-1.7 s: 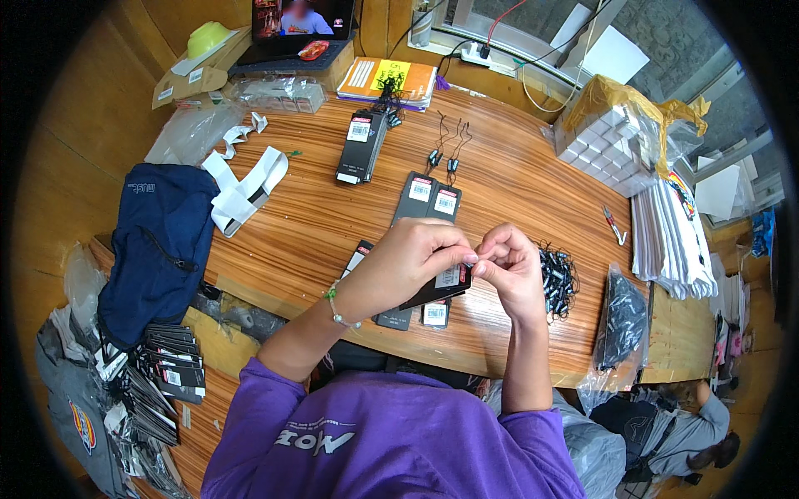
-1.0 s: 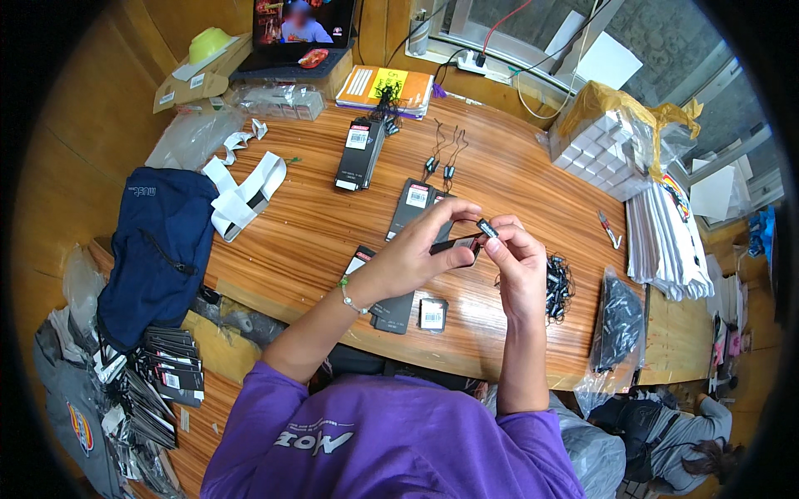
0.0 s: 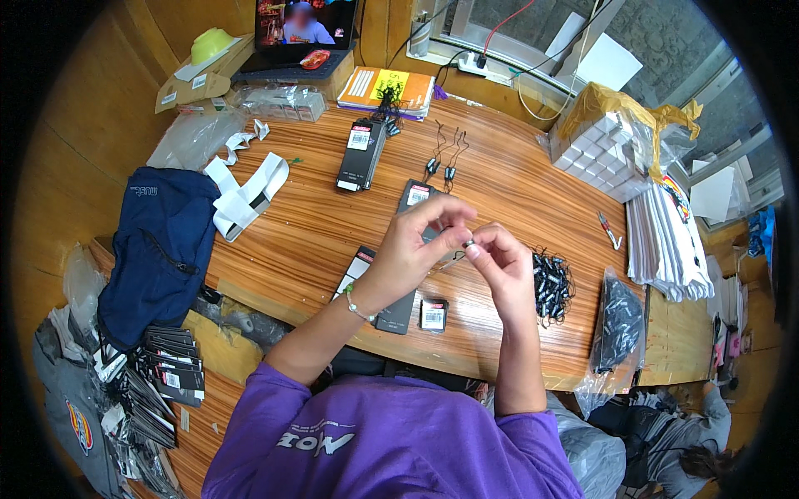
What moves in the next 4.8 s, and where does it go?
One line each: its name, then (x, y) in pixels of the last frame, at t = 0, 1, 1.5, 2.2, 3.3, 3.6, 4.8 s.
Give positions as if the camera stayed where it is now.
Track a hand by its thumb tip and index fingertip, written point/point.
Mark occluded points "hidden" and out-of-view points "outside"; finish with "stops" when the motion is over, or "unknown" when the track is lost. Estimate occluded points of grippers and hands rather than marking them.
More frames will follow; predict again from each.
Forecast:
black hang tag set with cord: (448, 258) (444, 221) (442, 219) (433, 226) (447, 223) stops
black logo hang tag: (396, 312) (396, 312) (396, 312) (396, 312) (393, 296) (431, 322) (437, 303)
small barcode tag: (433, 316) (433, 316) (433, 316) (433, 316) (439, 314) (436, 304) (433, 293)
left hand: (466, 236)/(463, 219) (442, 196)/(449, 183) (439, 197)/(442, 191) (383, 239)/(387, 219) (403, 278)/(408, 261) (429, 303)/(433, 280) (427, 290)/(433, 277)
right hand: (470, 247)/(469, 245) (520, 157)/(512, 155) (505, 109)/(501, 109) (461, 131)/(464, 136) (445, 312)/(449, 304) (451, 299)/(460, 284) (550, 255)/(554, 255)

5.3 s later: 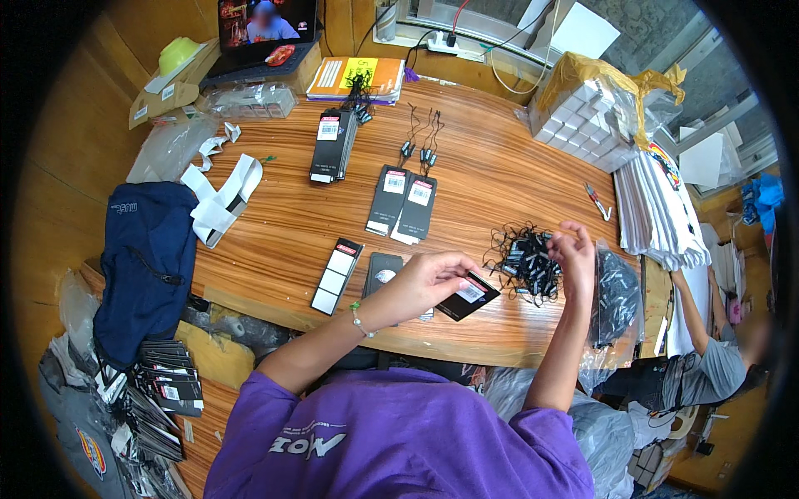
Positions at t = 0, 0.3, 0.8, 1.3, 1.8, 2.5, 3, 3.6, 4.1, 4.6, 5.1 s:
black logo hang tag: (466, 298) (474, 300) (475, 306) (474, 309) (457, 242) (454, 237) (452, 237) (446, 236) (446, 241) (449, 260) (458, 257)
small barcode tag: (471, 291) (479, 293) (482, 297) (481, 301) (462, 233) (459, 228) (456, 227) hidden hidden (459, 250) hidden
black cord with plastic seal: (546, 252) (543, 254) (507, 262) (527, 245) (522, 248) hidden hidden hidden hidden (470, 236) (478, 246)
left hand: (468, 285)/(476, 277) (479, 287)/(490, 282) (484, 288)/(496, 281) (485, 294)/(496, 288) (457, 232)/(462, 214) (452, 224)/(457, 205) (451, 225)/(457, 208) (453, 235)/(464, 221) (454, 240)/(466, 224) (462, 244)/(468, 232) (458, 250)/(471, 242)
right hand: (559, 233)/(563, 227) (551, 242)/(555, 232) (508, 242)/(516, 235) (557, 220)/(562, 209) (533, 225)/(531, 228) (478, 232)/(483, 232) (470, 232)/(474, 233) (471, 237)/(476, 240) (471, 237)/(476, 237) (475, 239)/(488, 230) (480, 239)/(477, 242)

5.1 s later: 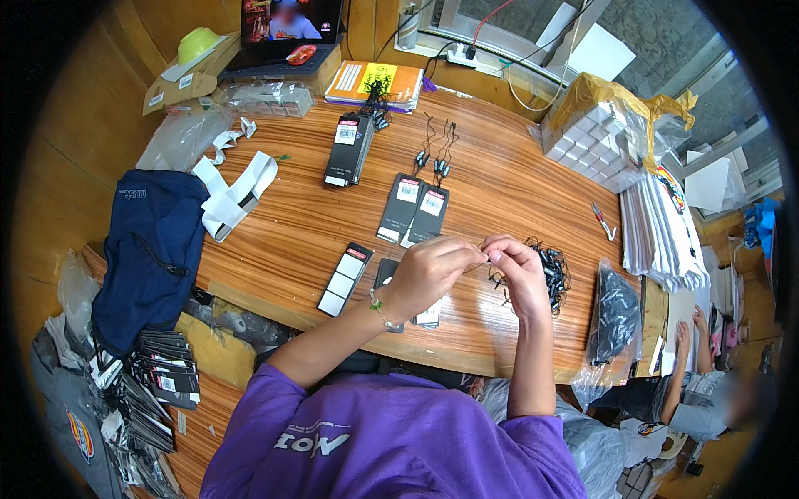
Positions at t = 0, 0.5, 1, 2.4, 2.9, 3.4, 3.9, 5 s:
black logo hang tag: (468, 269) (478, 267) (481, 262) (490, 258) (477, 270) (479, 273) (473, 279) (464, 273)
black cord with plastic seal: (488, 259) (497, 261) (505, 261) (518, 251) (504, 254) (495, 245) (491, 247) (501, 242)
narrow tag with white panels: (345, 278) (345, 278) (345, 278) (343, 280) (465, 240) (480, 249) (475, 249) (483, 249)
left hand: (469, 262)/(482, 255) (466, 265)/(478, 263) (461, 266)/(471, 264) (352, 265)/(352, 240) (458, 243)/(456, 230) (476, 255)/(483, 241) (474, 257)/(481, 243) (464, 250)/(472, 244)
right hand: (490, 253)/(487, 256) (543, 226)/(533, 230) (561, 230)/(559, 221) (543, 242)/(549, 231) (495, 250)/(504, 244) (499, 250)/(509, 247) (489, 249)/(503, 244) (530, 224)/(523, 230)

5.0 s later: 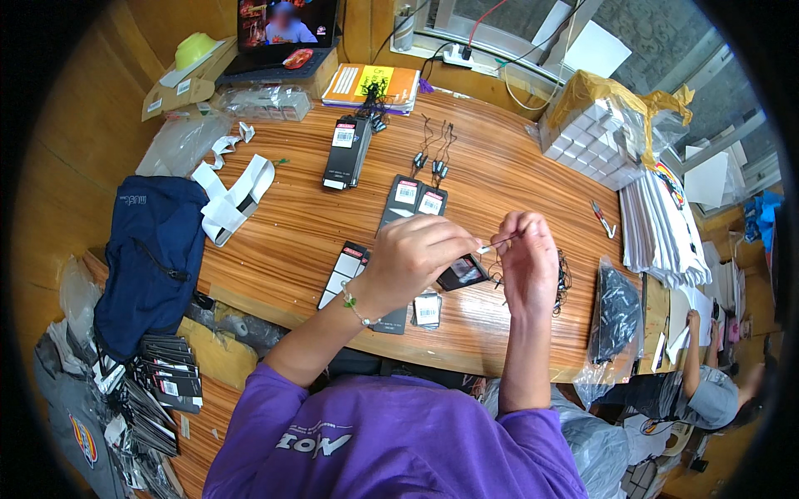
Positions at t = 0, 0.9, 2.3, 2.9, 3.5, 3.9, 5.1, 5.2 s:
black logo hang tag: (463, 273) (456, 297) (453, 268) (452, 271) (447, 298) (447, 294) (471, 264) (473, 259)
small barcode tag: (464, 268) (463, 277) (456, 265) (455, 268) (459, 294) hidden hidden hidden
black cord with plastic seal: (499, 242) (466, 270) (473, 249) (472, 252) (479, 269) (479, 267) (462, 237) (460, 235)
narrow tag with white panels: (481, 249) hidden hidden hidden hidden hidden (460, 291) (459, 301)
left hand: (463, 251)/(470, 244) (464, 272)/(466, 252) (464, 239)/(468, 238) (464, 246)/(465, 245) (475, 262)/(475, 259) (477, 261)/(476, 258) (453, 228)/(456, 224) (453, 228)/(456, 224)
right hand: (528, 224)/(521, 229) (571, 223)/(566, 210) (479, 252)/(488, 245) (473, 259)/(486, 251) (477, 276)/(480, 265) (478, 268)/(483, 262) (475, 262)/(472, 250) (480, 258)/(476, 240)

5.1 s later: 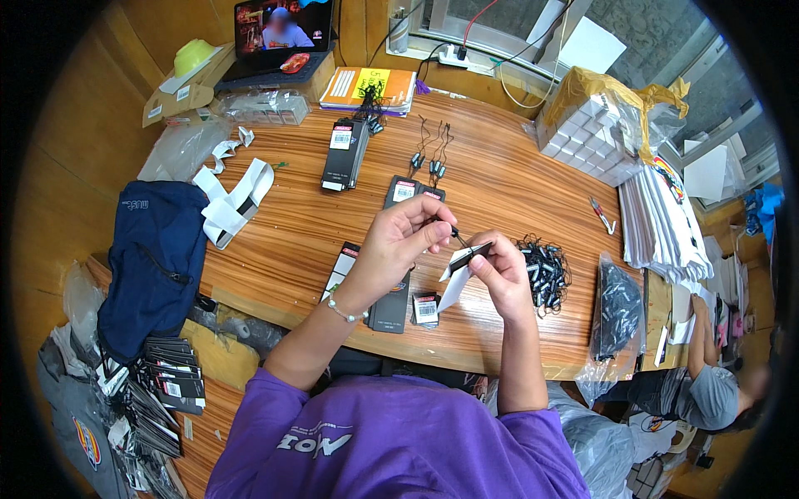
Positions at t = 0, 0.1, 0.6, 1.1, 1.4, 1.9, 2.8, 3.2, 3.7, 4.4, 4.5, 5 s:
black logo hang tag: (467, 261) (468, 255) (476, 276) (455, 274) (462, 282) (463, 285) (461, 286) (453, 279) (447, 250) (447, 241) (441, 239) (398, 210)
black cord with plastic seal: (457, 235) (454, 232) (461, 241) (464, 243) (467, 249) (470, 249) (466, 248) (459, 252) (468, 193) (471, 189) (476, 185) (448, 152)
left hand: (447, 225)/(450, 222) (447, 226)/(450, 222) (455, 233)/(458, 229) (460, 241)/(463, 234) (461, 247)/(462, 242) (461, 249)/(461, 243) (461, 248)/(465, 243) (454, 241)/(460, 238) (454, 231)/(438, 195) (470, 254)/(450, 209) (463, 253)/(449, 212) (415, 191)/(416, 170)
right hand: (470, 259)/(468, 247) (476, 255)/(471, 237) (464, 249)/(464, 247) (467, 245)/(464, 248) (468, 250)/(464, 255) (468, 251)/(463, 254) (470, 253)/(467, 255) (468, 250)/(458, 248) (468, 208)/(446, 225) (463, 200)/(438, 205) (471, 194)/(445, 199) (482, 116)/(464, 126)

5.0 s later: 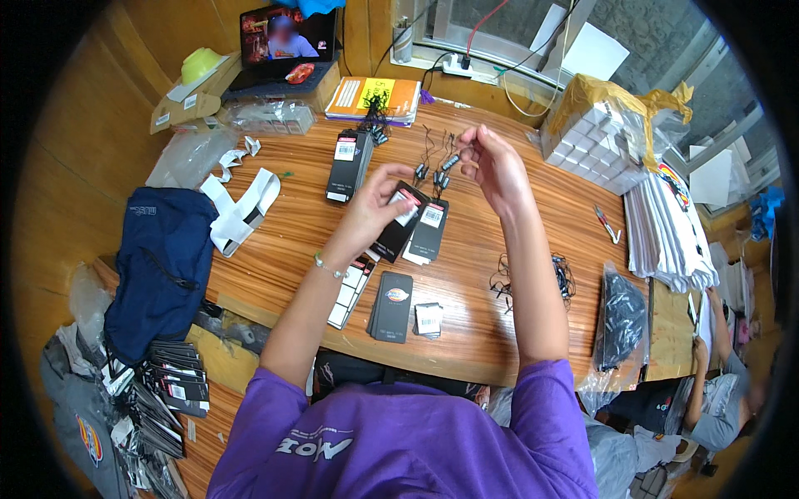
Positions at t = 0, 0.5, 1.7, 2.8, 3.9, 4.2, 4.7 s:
black cord with plastic seal: (449, 163) (418, 171) stops
black logo hang tag: (392, 307) (392, 307) (392, 308) (406, 315) (449, 317) stops
small barcode tag: (428, 319) (428, 319) (427, 319) (412, 300) (457, 309) stops
black cord with plastic seal: hidden hidden hidden (526, 297) (475, 285) stops
left hand: (416, 203)/(417, 181) (409, 201)/(406, 187) (391, 306)/(394, 269) (404, 302)/(408, 280) (456, 300)/(466, 295) stops
right hand: (482, 128)/(464, 137) (459, 93)/(445, 98) (434, 304)/(436, 287) (519, 296)/(521, 293) (539, 298)/(548, 281) (537, 272)/(543, 267) (498, 268)/(480, 274)

